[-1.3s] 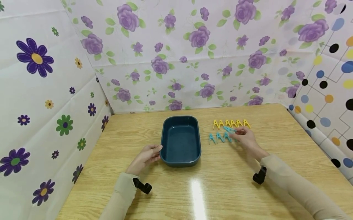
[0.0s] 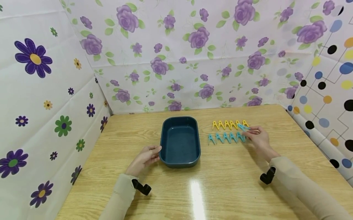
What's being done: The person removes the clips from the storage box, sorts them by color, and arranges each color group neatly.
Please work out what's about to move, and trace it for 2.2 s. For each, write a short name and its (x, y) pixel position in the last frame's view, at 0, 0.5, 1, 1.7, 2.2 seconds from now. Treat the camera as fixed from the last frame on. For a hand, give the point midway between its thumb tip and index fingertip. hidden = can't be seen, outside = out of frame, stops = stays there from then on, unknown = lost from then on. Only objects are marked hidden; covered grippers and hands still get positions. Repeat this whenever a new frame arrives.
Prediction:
blue clothes clip: (244, 128) (250, 129) (254, 133) (253, 137) (253, 137)
right hand: (241, 130) (248, 131) (251, 134) (250, 138) (254, 141)

